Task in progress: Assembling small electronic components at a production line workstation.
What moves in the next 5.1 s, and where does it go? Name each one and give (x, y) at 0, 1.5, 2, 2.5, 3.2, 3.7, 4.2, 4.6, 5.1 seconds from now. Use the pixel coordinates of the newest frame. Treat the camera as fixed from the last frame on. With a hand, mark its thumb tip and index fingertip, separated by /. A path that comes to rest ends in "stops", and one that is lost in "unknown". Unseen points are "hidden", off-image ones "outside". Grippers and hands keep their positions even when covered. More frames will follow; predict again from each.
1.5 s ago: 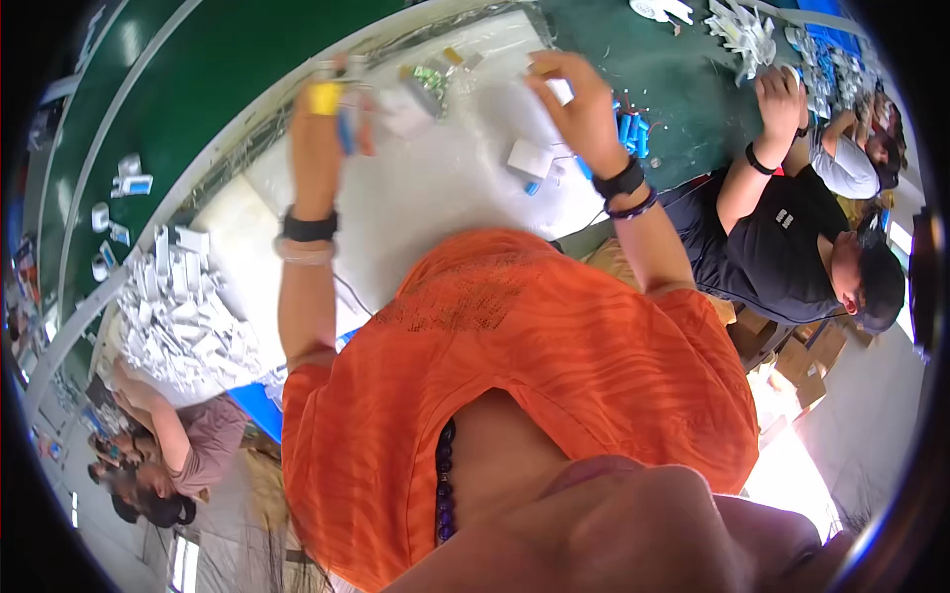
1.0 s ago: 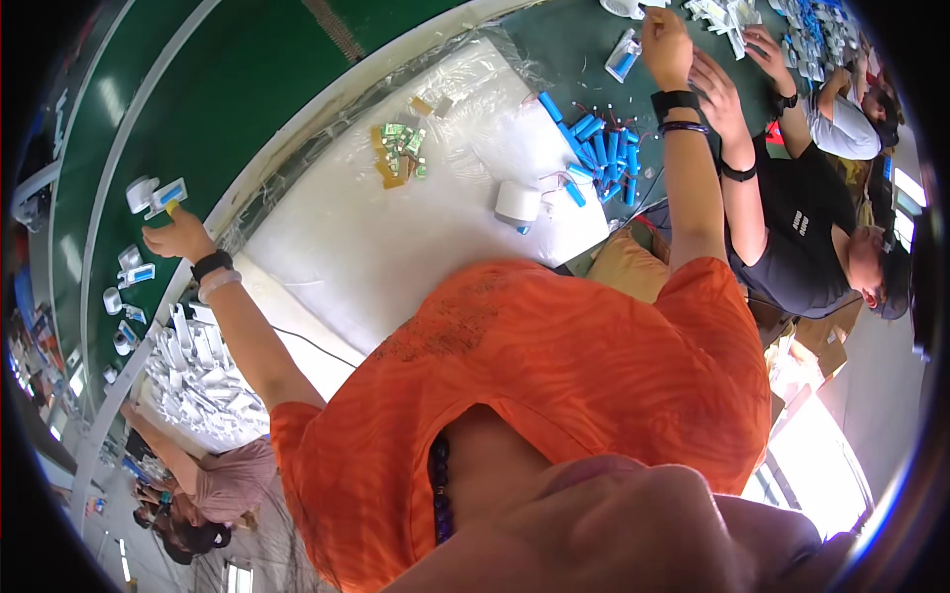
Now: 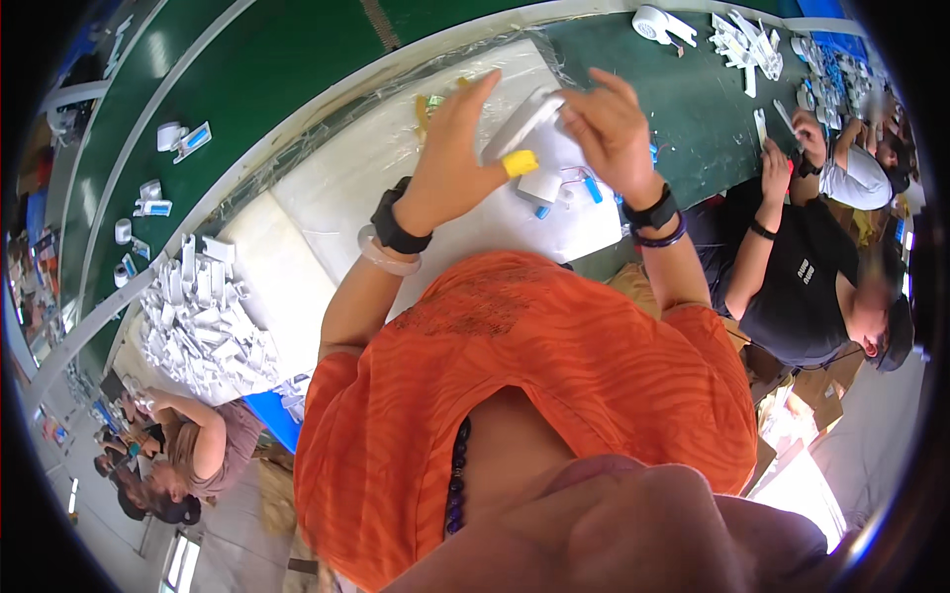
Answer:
white mini fan assembly with blue battery: (527, 122) (476, 175) (466, 189) (472, 188) (442, 142) (225, 88) (190, 120) stops
white mini fan assembly with blue battery: (661, 25) (661, 25) (661, 25) (661, 25) (661, 25) (661, 32) (590, 66) (485, 193) (486, 260)
left hand: (516, 146)/(499, 77) (473, 205)/(479, 151) (484, 198)/(479, 150) (483, 202)/(485, 158) (423, 133)/(436, 110) (218, 107)/(192, 115) (500, 146)/(482, 87) (495, 215)/(484, 156) (498, 262)/(500, 204)
right hand: (568, 112)/(560, 97) (499, 186)/(497, 180) (497, 186)/(496, 180) (502, 188)/(499, 183) (516, 136)/(517, 121) (672, 57)/(676, 48) (621, 70)/(616, 71) (526, 182)/(509, 164) (514, 237)/(518, 227)

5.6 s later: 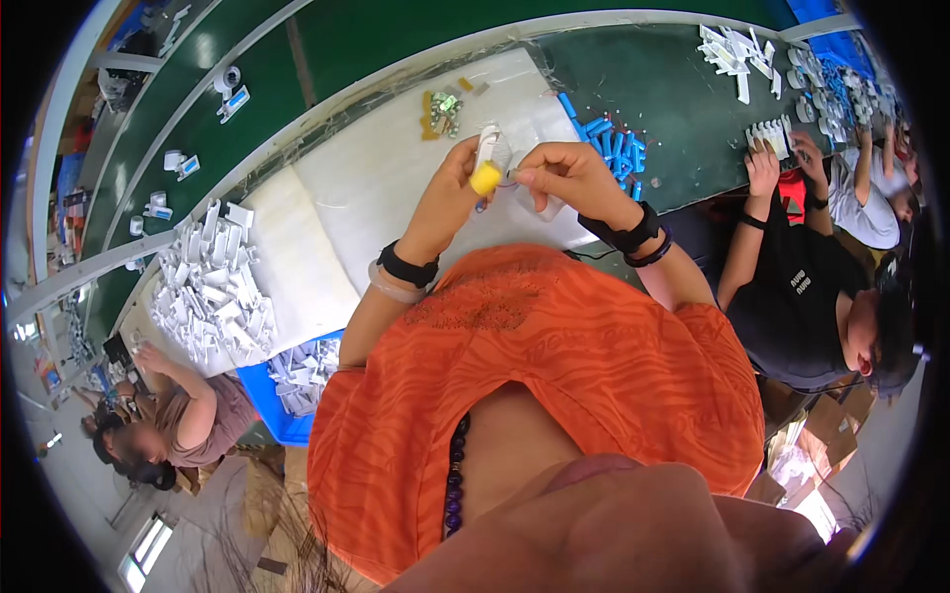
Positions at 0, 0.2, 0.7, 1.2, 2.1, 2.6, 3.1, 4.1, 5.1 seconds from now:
white mini fan assembly with blue battery: (491, 156) (532, 131) (564, 99) (535, 100) (526, 96) (530, 100) (529, 105) (530, 107) outside
left hand: (498, 178)/(494, 142) (515, 163)/(515, 126) (547, 121)/(549, 102) (534, 136)/(540, 109) (524, 131)/(537, 100) (538, 115)/(541, 99) (536, 124)/(544, 93) (534, 123)/(539, 96) (345, 55)/(355, 53)
right hand: (525, 175)/(521, 184) (562, 180)/(551, 181) (576, 125)/(586, 119) (559, 128)/(560, 118) (554, 123)/(550, 112) (552, 121)/(550, 111) (552, 122)/(550, 113) (548, 125)/(541, 115) (584, 34)/(581, 21)

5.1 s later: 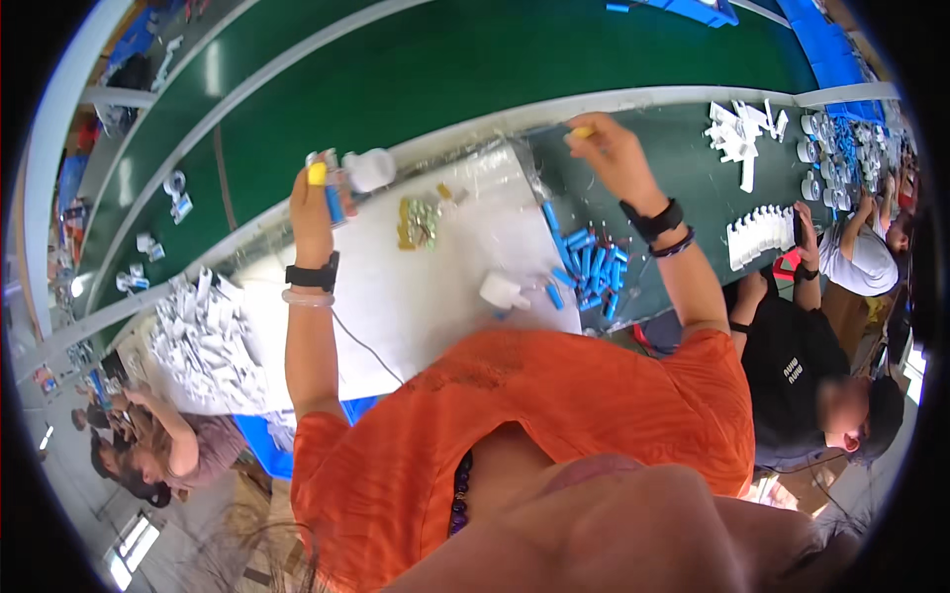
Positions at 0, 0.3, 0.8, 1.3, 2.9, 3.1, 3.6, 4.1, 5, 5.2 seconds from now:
white mini fan assembly with blue battery: (346, 181) (252, 182) (187, 242) stops
white fan handle shell with blue battery: hidden outside outside (566, 70) (522, 347) (500, 366) (469, 374) (441, 390) (445, 410) (447, 415)
round white fan head: hidden hidden hidden (520, 89) hidden hidden (371, 310) stops
left hand: (316, 168)/(328, 157) (239, 192)/(242, 190) (262, 199)/(243, 198) (491, 157)/(459, 91) (445, 355)/(455, 346) (416, 326)/(421, 315) (434, 328)/(457, 301) (450, 327)/(471, 310) (461, 356)/(484, 343) (461, 360)/(490, 346)
right hand: (575, 144)/(573, 127) outside outside (577, 51)/(563, 51) (531, 296)/(513, 302) (514, 306)/(482, 319) (471, 316)/(453, 323) (458, 355)/(463, 345) (468, 380)/(471, 385) (470, 385)/(474, 390)

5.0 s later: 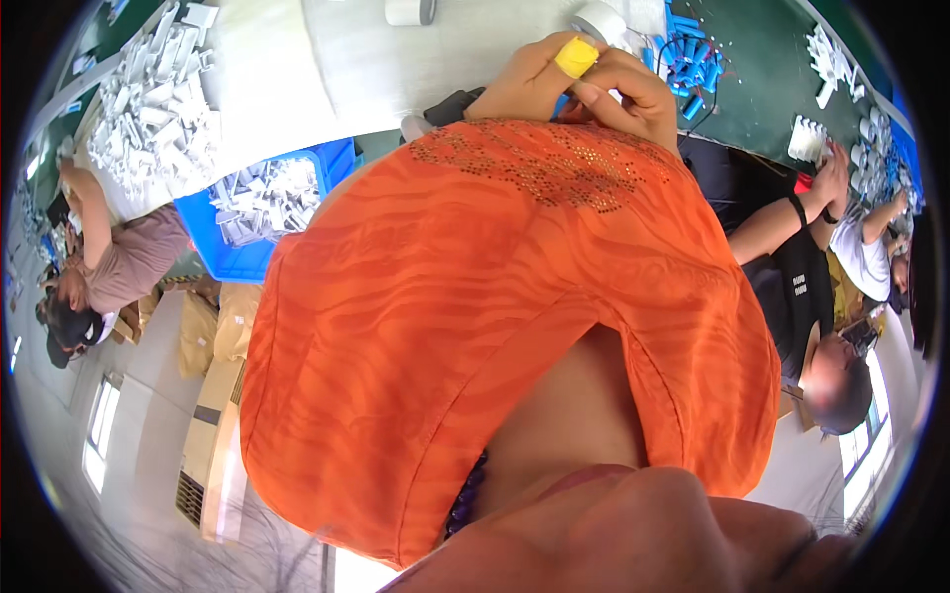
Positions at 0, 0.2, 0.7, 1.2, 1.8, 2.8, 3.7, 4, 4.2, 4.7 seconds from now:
white fan handle shell with blue battery: (564, 101) (568, 108) (566, 110) (568, 100) (616, 59) (572, 76) (567, 59) (587, 39) (593, 29) (620, 14)
left hand: (581, 49)/(601, 54) (584, 52)/(609, 60) (574, 45)/(604, 62) (573, 63)/(578, 56) (562, 67)/(573, 58) (572, 14)/(609, 44) (572, 2)/(591, 8) (607, 6)/outside outside outside
right hand: (578, 87)/(579, 96) (581, 94)/(583, 103) (578, 99)/(585, 96) (584, 92)/(593, 78) (585, 104)/(604, 99) (613, 70)/(604, 53) (594, 38)/(595, 30) (612, 22)/(605, 12) (645, 17)/(632, 10) outside

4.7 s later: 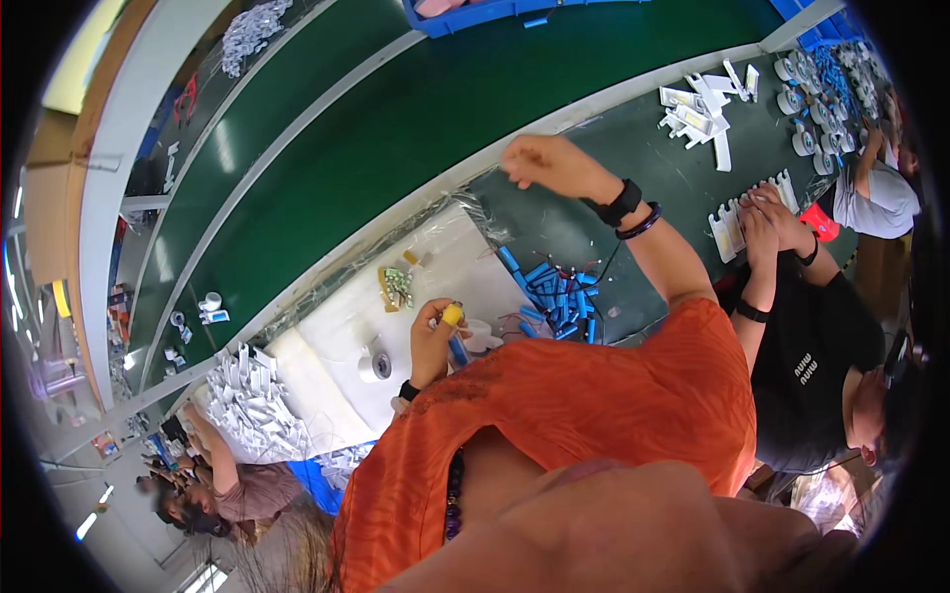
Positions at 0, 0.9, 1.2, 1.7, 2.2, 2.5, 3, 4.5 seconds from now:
white fan handle shell with blue battery: (457, 347) (550, 226) (557, 217) stops
round white fan head with wired battery: hidden hidden hidden outside outside (464, 84) (376, 387) (433, 387)
left hand: (455, 311)/(457, 305) (485, 234)/(491, 227) (439, 234)/(450, 227) (455, 245)/(467, 241) (453, 250)/(463, 246) (443, 262)/(450, 242) (405, 437)/(369, 404) (422, 384)/(413, 370)
right hand: (513, 174)/(510, 165) (559, 229)/(559, 212) (575, 138)/(575, 120) outside outside (506, 66)/(491, 86) (421, 351)/(417, 350) (436, 375)/(432, 367)

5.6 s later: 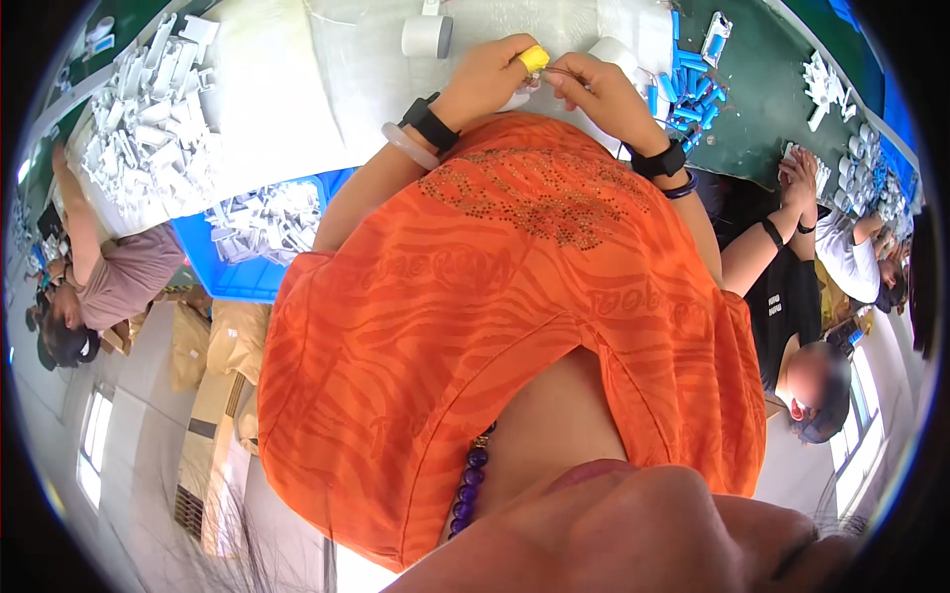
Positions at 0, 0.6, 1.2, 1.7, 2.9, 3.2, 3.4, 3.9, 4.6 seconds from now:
round white fan head with wired battery: (522, 89) (536, 96) (535, 97) (537, 98) (510, 93) (519, 96) (544, 104) (575, 104) (568, 90)
left hand: (535, 58)/(542, 65) (541, 69)/(550, 78) (541, 73)/(549, 81) (537, 76)/(546, 80) (466, 27)/(477, 13) (479, 47)/(492, 25) (494, 52)/(510, 34) (500, 29)/(519, 9) unknown
right hand: (554, 78)/(556, 83) (560, 84)/(558, 84) (557, 87)/(551, 85) (562, 89)/(556, 90) (528, 99)/(534, 103) (547, 103)/(545, 97) (567, 97)/(557, 97) (596, 81)/(591, 88) (596, 67)/(591, 70)

